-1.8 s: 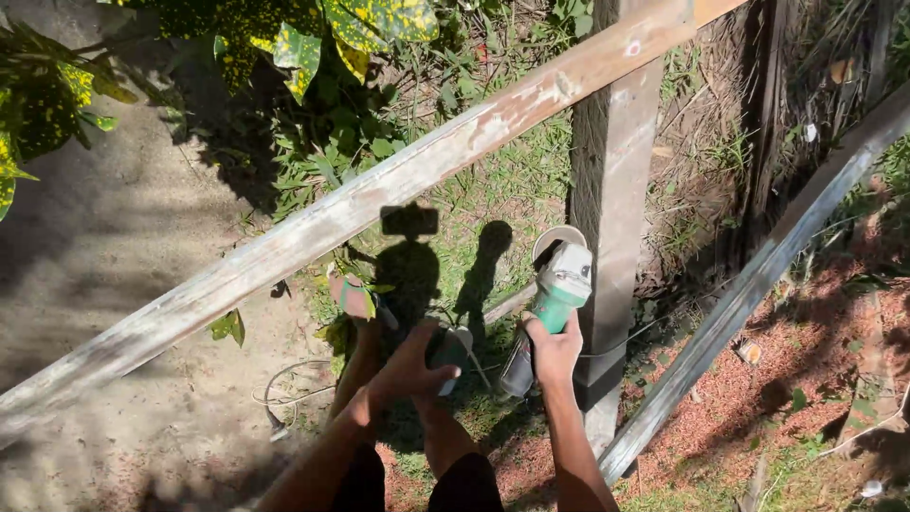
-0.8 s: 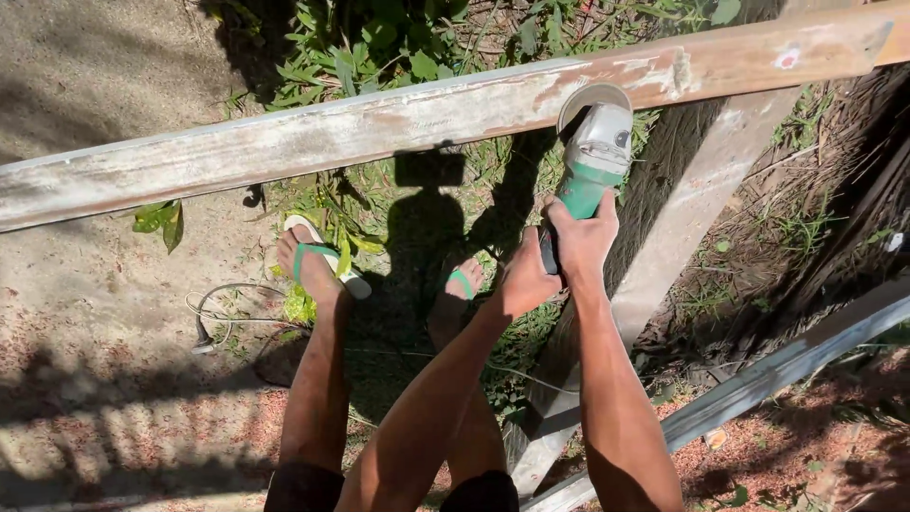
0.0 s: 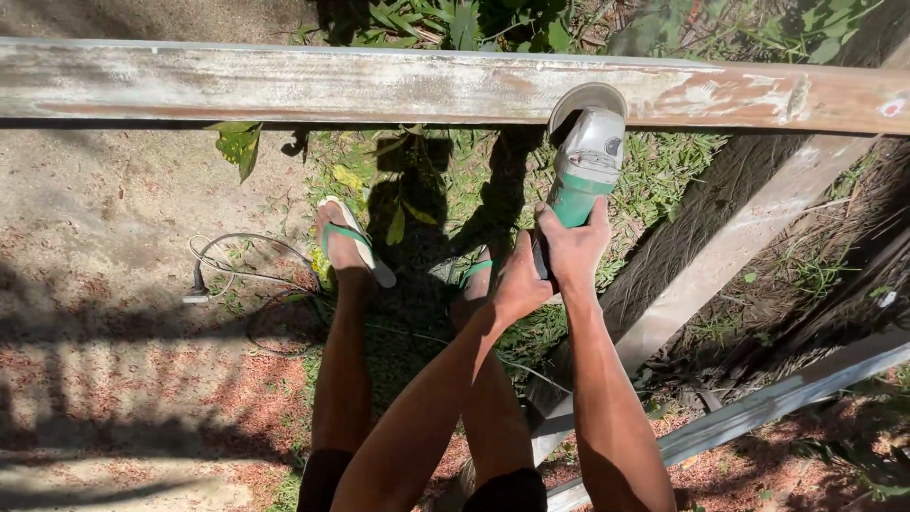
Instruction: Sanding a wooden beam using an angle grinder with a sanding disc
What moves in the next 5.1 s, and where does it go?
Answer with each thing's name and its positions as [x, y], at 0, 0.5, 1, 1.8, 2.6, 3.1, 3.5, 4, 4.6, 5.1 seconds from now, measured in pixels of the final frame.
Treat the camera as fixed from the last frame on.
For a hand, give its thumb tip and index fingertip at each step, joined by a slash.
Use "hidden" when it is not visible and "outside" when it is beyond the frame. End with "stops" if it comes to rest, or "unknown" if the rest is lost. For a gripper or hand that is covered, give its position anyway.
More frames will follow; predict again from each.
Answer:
green and silver angle grinder: [580, 181] [501, 165] [504, 157] [709, 146] [520, 130] [389, 133] [276, 152] [425, 163] [373, 154] [204, 163]
left hand: [543, 280]/[531, 251] [477, 274]/[473, 245] [493, 271]/[480, 227] [643, 258]/[632, 220] [495, 256]/[489, 221] [389, 261]/[379, 213] [323, 262]/[297, 215] [420, 274]/[412, 235] [374, 275]/[360, 225] [267, 271]/[239, 242]
right hand: [540, 206]/[571, 197] [465, 198]/[496, 189] [473, 197]/[507, 183] [653, 171]/[685, 166] [481, 170]/[516, 153] [351, 176]/[380, 158] [245, 198]/[276, 159] [384, 201]/[414, 183] [332, 201]/[362, 181] [173, 211]/[221, 156]

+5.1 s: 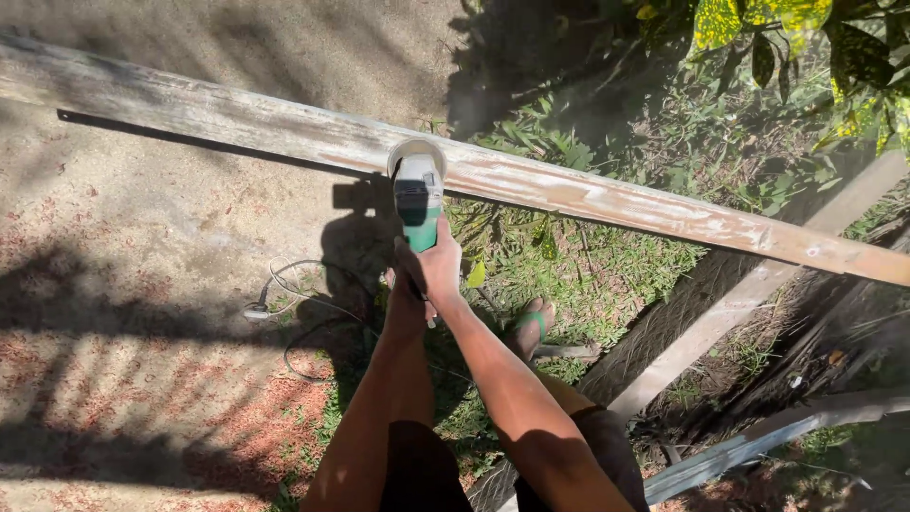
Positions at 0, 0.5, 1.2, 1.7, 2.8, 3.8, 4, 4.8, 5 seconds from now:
green and silver angle grinder: [418, 210] [540, 232] [719, 249] [728, 237] [586, 192] [383, 155] [326, 143] [181, 118] [268, 162]
left hand: [436, 294]/[421, 270] [542, 312]/[528, 280] [697, 328]/[681, 309] [732, 316]/[711, 303] [594, 284]/[584, 272] [400, 261]/[399, 247] [352, 255]/[355, 242] [264, 244]/[249, 217] [326, 262]/[307, 244]
right hand: [396, 241]/[431, 208] [515, 258]/[544, 242] [695, 266]/[706, 263] [700, 259]/[706, 254] [562, 224]/[573, 213] [376, 190]/[396, 173] [327, 182]/[343, 165] [178, 174]/[202, 136] [247, 213]/[283, 163]

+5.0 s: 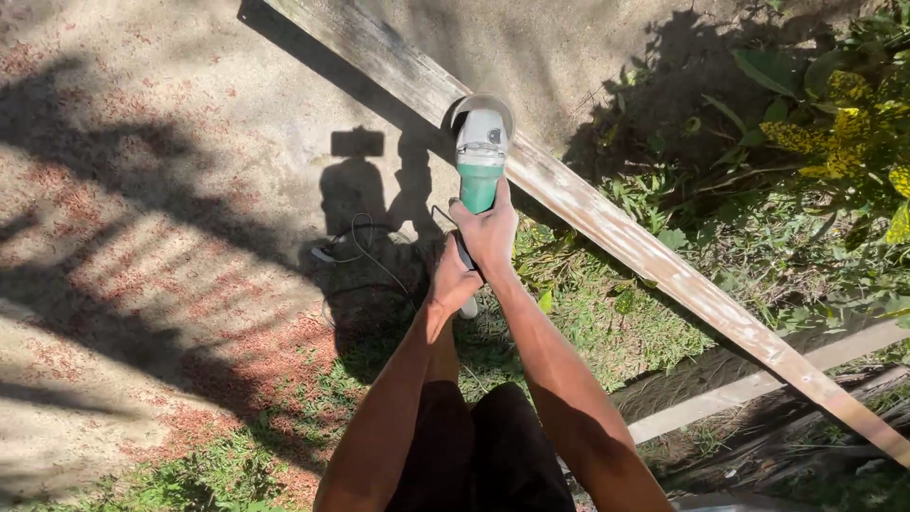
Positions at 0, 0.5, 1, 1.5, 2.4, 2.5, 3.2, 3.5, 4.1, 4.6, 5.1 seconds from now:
green and silver angle grinder: [481, 169] [517, 206] [570, 248] [613, 273] [491, 188] [473, 178] [521, 208] [532, 217] [446, 152] [363, 92] [279, 32]
left hand: [488, 263]/[474, 241] [525, 286]/[507, 257] [540, 322]/[530, 282] [552, 329]/[555, 299] [446, 270]/[446, 231] [428, 259]/[430, 222] [457, 274]/[464, 242] [462, 277]/[471, 248] [382, 231]/[392, 201] [312, 188]/[320, 161] [234, 146]/[245, 116]
right hand: [453, 204]/[490, 174] [491, 225]/[531, 205] [542, 265]/[569, 256] [583, 277]/[599, 282] [454, 202]/[481, 203] [436, 192]/[466, 191] [484, 212]/[510, 214] [495, 219]/[518, 223] [403, 158]/[431, 166] [313, 103]/[354, 107] [235, 55]/[278, 54]

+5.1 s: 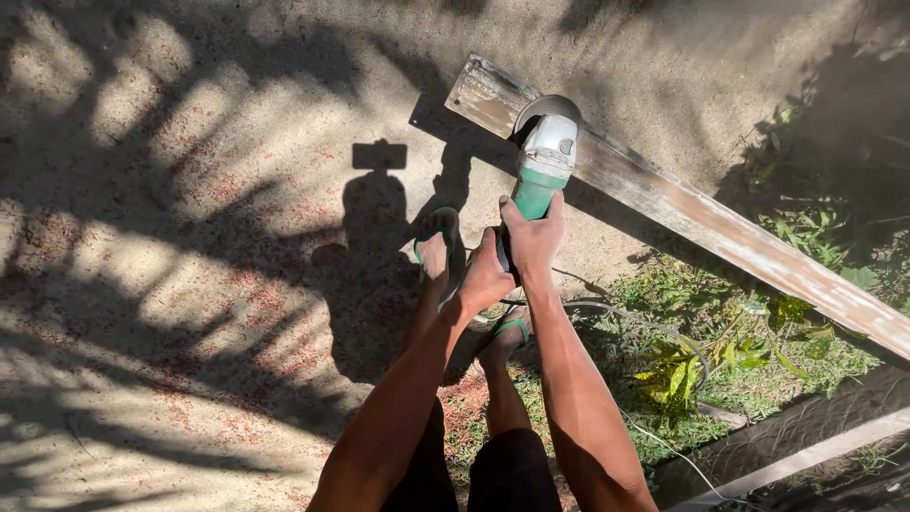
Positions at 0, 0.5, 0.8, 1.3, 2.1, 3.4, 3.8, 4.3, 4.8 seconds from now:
green and silver angle grinder: [542, 174] [477, 148] [514, 163] [609, 231] [750, 264] [594, 178] [540, 143] [482, 140] [508, 202]
left hand: [504, 276]/[503, 245] [467, 251]/[455, 226] [488, 271]/[482, 230] [554, 316]/[548, 263] [704, 345]/[690, 322] [564, 277]/[550, 254] [509, 258]/[502, 232] [455, 265]/[453, 228] [479, 288]/[475, 231]
right hand: [505, 200]/[536, 191] [444, 182]/[480, 164] [471, 192]/[507, 181] [574, 242]/[599, 246] [712, 271]/[722, 274] [560, 199]/[582, 195] [501, 166]/[525, 163] [436, 171]/[479, 159] [469, 228]/[506, 209]

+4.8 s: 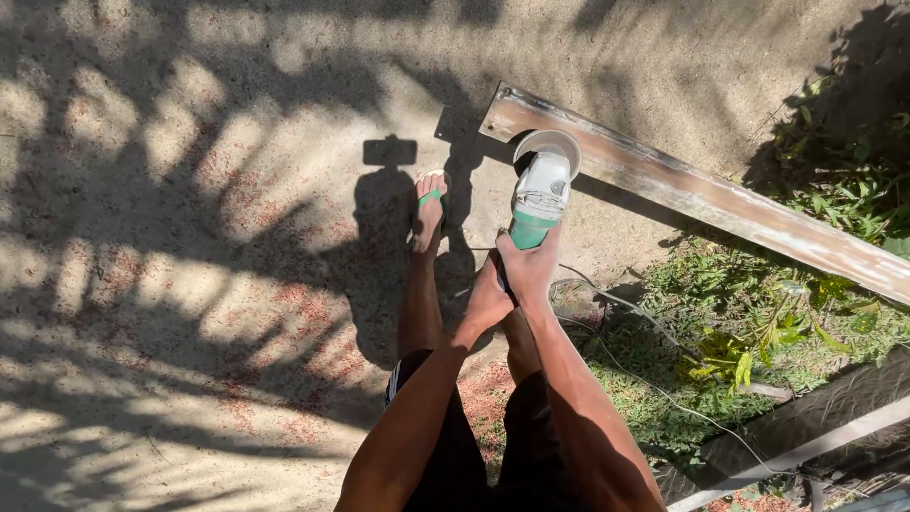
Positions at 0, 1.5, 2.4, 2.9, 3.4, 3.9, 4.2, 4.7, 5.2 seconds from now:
green and silver angle grinder: [536, 210] [577, 220] [678, 258] [736, 288] [724, 269] [653, 246] [596, 227] [549, 209] [624, 220]
left hand: [516, 293]/[506, 239] [576, 290]/[567, 249] [654, 318]/[644, 280] [670, 329]/[666, 291] [666, 316]/[658, 279] [610, 295]/[603, 268] [569, 279]/[562, 253] [538, 287]/[517, 262] [613, 305]/[590, 281]
right hand: [501, 238]/[535, 218] [549, 240]/[588, 221] [648, 268]/[677, 265] [704, 290]/[722, 295] [690, 273]/[709, 278] [618, 251]/[638, 254] [560, 235]/[583, 237] [514, 231]/[547, 225] [596, 243]/[625, 228]

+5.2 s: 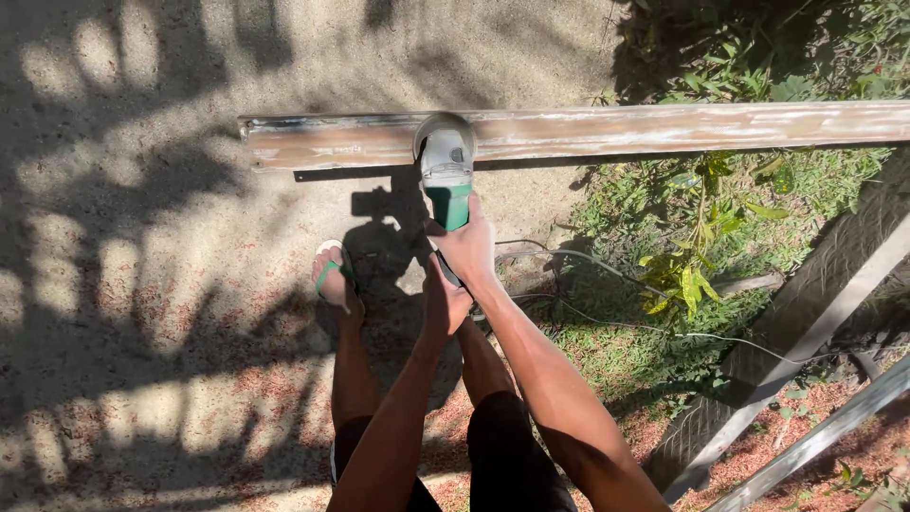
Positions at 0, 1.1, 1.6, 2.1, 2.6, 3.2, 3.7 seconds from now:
green and silver angle grinder: [446, 189] [500, 191] [371, 194] [342, 208] [544, 198] [611, 154] [527, 153]
left hand: [477, 276]/[450, 261] [505, 277]/[486, 252] [391, 284]/[365, 247] [354, 287]/[307, 239] [541, 290]/[524, 265] [627, 252]/[604, 238] [555, 262]/[526, 242]
right hand: [422, 225]/[455, 195] [476, 219]/[499, 210] [343, 230]/[370, 211] [331, 243]/[366, 206] [520, 228]/[540, 218] [583, 179]/[599, 175] [505, 178]/[519, 171]

